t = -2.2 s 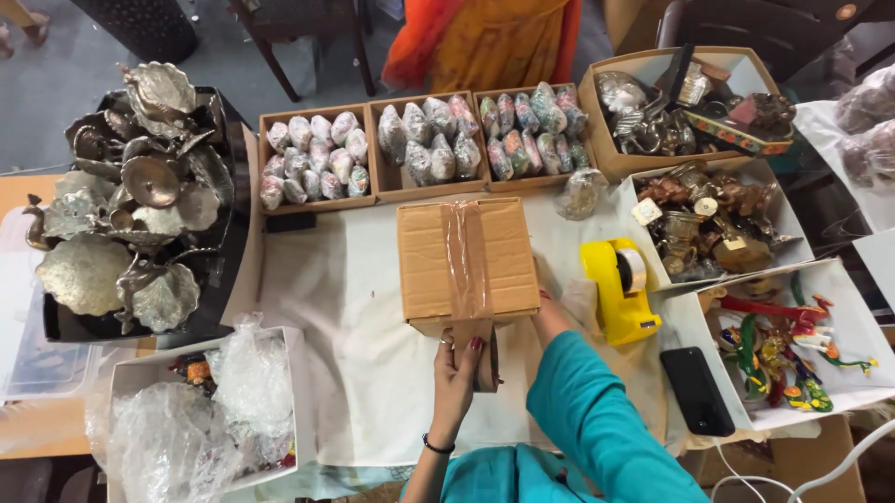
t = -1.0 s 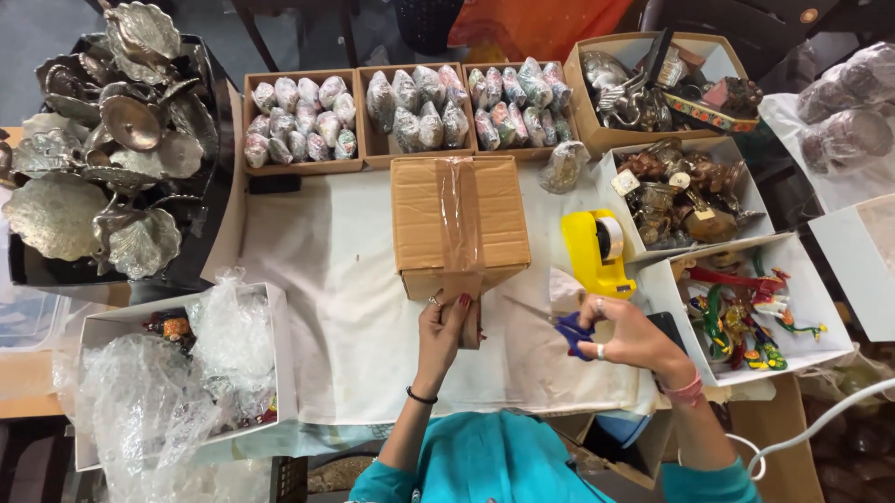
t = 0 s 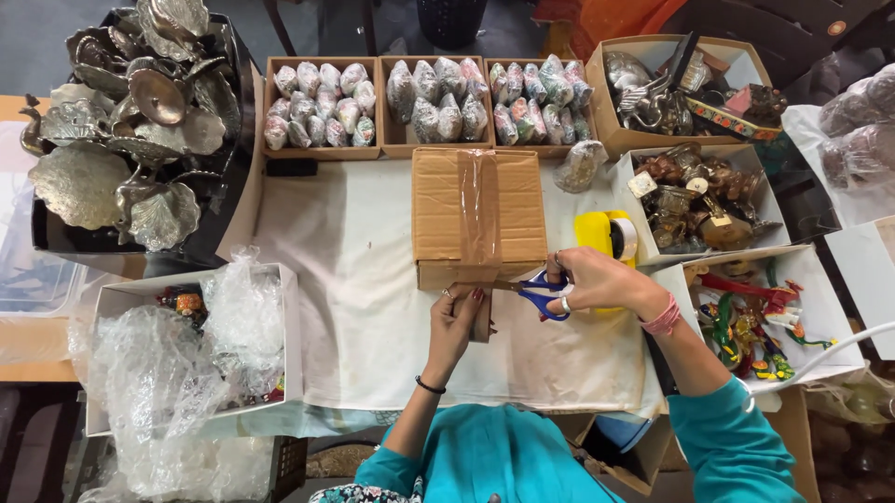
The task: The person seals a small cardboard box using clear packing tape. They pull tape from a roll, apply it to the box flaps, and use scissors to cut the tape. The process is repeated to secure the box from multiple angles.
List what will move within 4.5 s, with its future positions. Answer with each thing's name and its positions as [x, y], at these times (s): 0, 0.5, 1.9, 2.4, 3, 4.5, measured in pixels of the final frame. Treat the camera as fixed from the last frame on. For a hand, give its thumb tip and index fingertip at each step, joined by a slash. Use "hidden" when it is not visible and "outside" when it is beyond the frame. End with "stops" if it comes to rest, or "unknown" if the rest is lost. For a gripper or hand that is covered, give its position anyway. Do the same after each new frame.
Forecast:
brown packing tape roll: [478, 317] [477, 328] [438, 360] [436, 363] [439, 359] [485, 337]
blue-handled scissors: [529, 289] [535, 304] [539, 333] stops
left hand: [476, 295]/[483, 294] [475, 305]/[482, 306] [428, 338]/[436, 340] [423, 339]/[432, 341] [426, 334]/[436, 336] [460, 327]/[462, 318]
right hand: [551, 313]/[559, 283] [561, 321]/[565, 295] [466, 285]/[481, 237] [446, 253]/[466, 196] [466, 265]/[471, 212] [475, 379]/[491, 359]

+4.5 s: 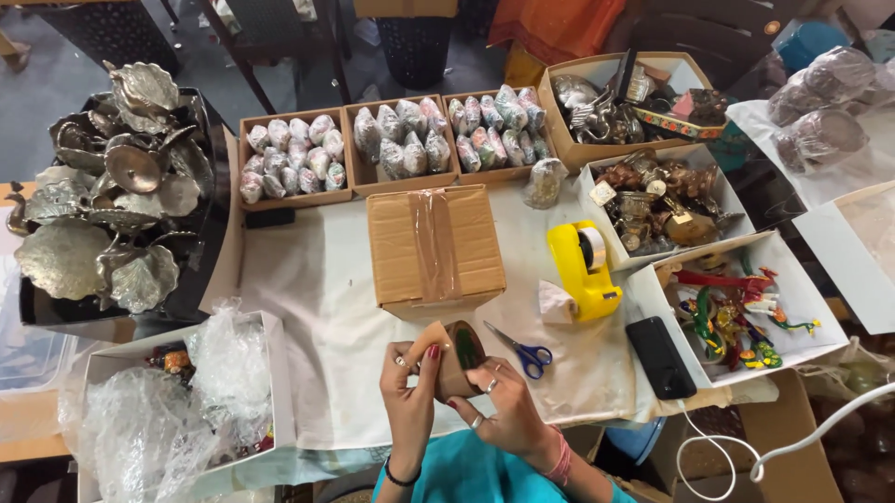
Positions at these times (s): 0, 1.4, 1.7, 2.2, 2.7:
brown packing tape roll: [459, 359] [467, 376] [473, 373] [484, 399] [477, 399]
left hand: [434, 352]/[435, 343] [443, 350]/[439, 343] [445, 340]/[440, 332] [387, 276]/[382, 268] [406, 267]/[402, 257]
right hand: [452, 402]/[464, 380] [464, 435]/[480, 391] [462, 419]/[487, 393] [473, 443]/[502, 415] [480, 441]/[503, 419]

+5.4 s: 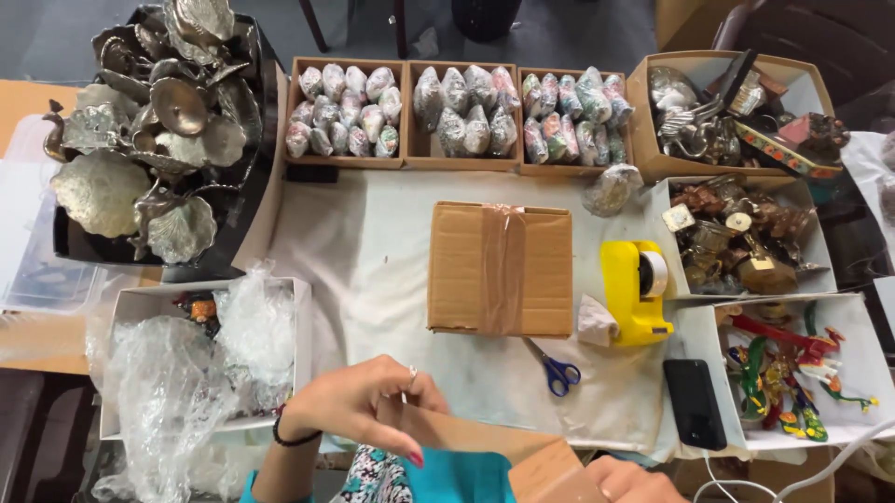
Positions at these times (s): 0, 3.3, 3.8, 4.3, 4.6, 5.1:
brown packing tape roll: [557, 479] hidden hidden [507, 400] [513, 388] [512, 411]
left hand: [417, 459]/[437, 420] [522, 159]/[522, 156] [521, 165]/[521, 165] [523, 178]/[516, 183] [513, 201]/[512, 206] [489, 161]/[501, 160]

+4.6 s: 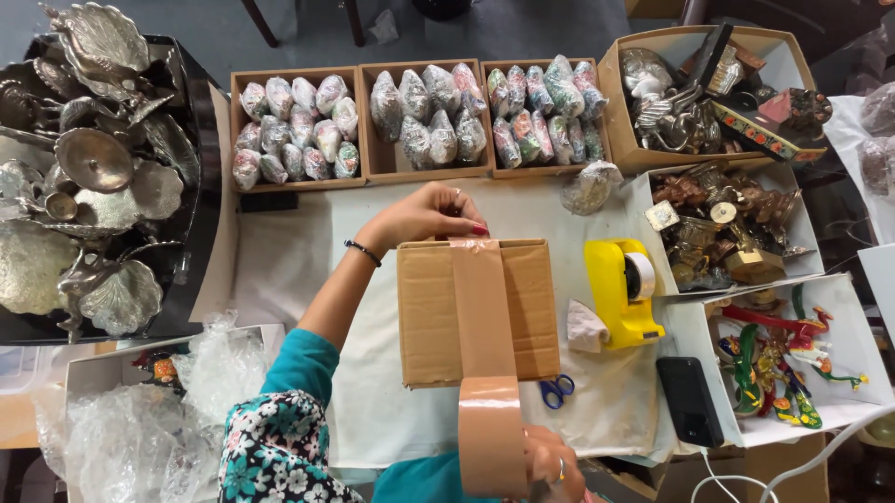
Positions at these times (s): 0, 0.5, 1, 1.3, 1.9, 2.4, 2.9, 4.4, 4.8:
small cardboard box: [477, 312] [477, 312] [478, 299] [477, 296] [480, 288] [482, 296] [493, 347] [493, 392] [488, 382]
brown packing tape roll: [492, 436] [492, 465] [482, 432] [468, 447] [462, 427] [465, 395] [468, 418] [482, 395] [484, 410]
left hand: [479, 229]/[479, 232] [448, 194]/[462, 188] [503, 223]/[474, 241] [515, 235]/[492, 231] [520, 226]/[487, 224] [520, 232]/[476, 225] [547, 340]/[534, 256] [427, 367]/[400, 320] [443, 399]/[395, 380]
right hand: [548, 493]/[534, 482] [504, 497]/[525, 495] [479, 489]/[490, 455] [469, 493]/[494, 447] [459, 460]/[461, 439] [462, 418]/[475, 422] [465, 418]/[466, 403] [476, 397]/[501, 400] [479, 415]/[488, 413]

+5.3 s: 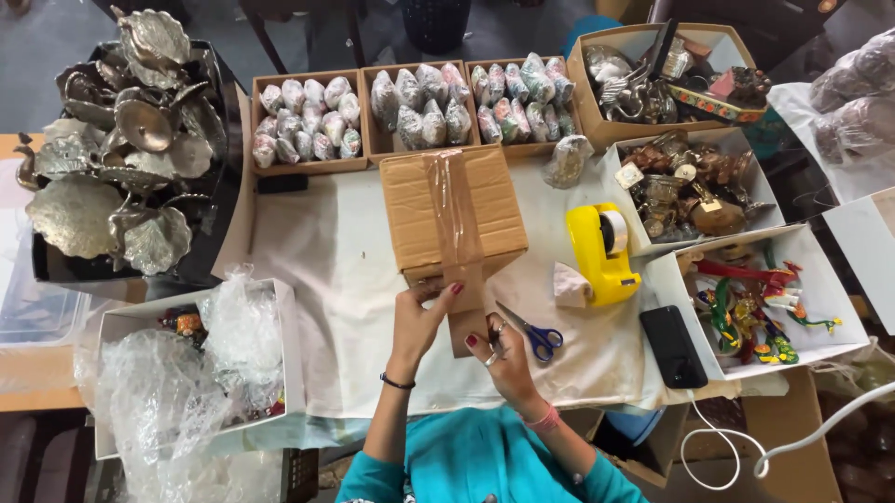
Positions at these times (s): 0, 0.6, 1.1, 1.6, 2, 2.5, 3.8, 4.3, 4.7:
brown packing tape roll: [471, 331] [460, 320] [454, 315] [452, 316] [453, 316] [452, 315] [456, 315] [454, 340] [452, 365]
blue-handled scissors: [533, 333] [532, 338] [567, 339] [534, 279] [508, 264] [503, 268] [495, 267] [516, 320] [527, 350]
left hand: [458, 291]/[453, 282] [459, 290]/[466, 280] [453, 281]/[458, 277] [449, 287]/[454, 279] [450, 286]/[456, 277] [448, 284]/[455, 274] [452, 282]/[459, 274] [466, 322]/[467, 311] [459, 348]/[466, 339]
right hand: [469, 338]/[472, 337] [540, 352]/[553, 339] [566, 354]/[563, 347] [562, 298]/[561, 273] [537, 280]/[538, 250] [530, 286]/[525, 252] [525, 280]/[528, 259] [534, 335]/[538, 316] [541, 362]/[546, 345]

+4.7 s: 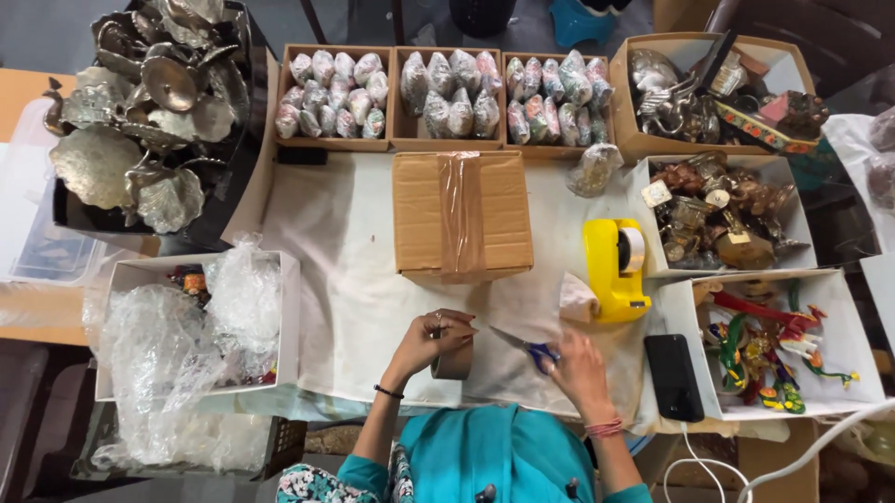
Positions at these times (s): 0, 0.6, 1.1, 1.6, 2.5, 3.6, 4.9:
brown packing tape roll: [453, 355] [458, 376] [466, 380] [469, 382] [475, 365] [524, 242] [627, 226]
left hand: [462, 338]/[471, 331] [467, 361]/[477, 351] [480, 366]/[488, 357] [481, 368]/[491, 357] [467, 342]/[480, 340] [452, 206]/[456, 191] [527, 220]/[526, 222]
right hand: [544, 364]/[552, 348] [442, 254]/[451, 208] [461, 263]/[441, 212] [464, 274]/[448, 214] [487, 282]/[520, 207] [538, 277]/[560, 223] [634, 216]/[650, 205]

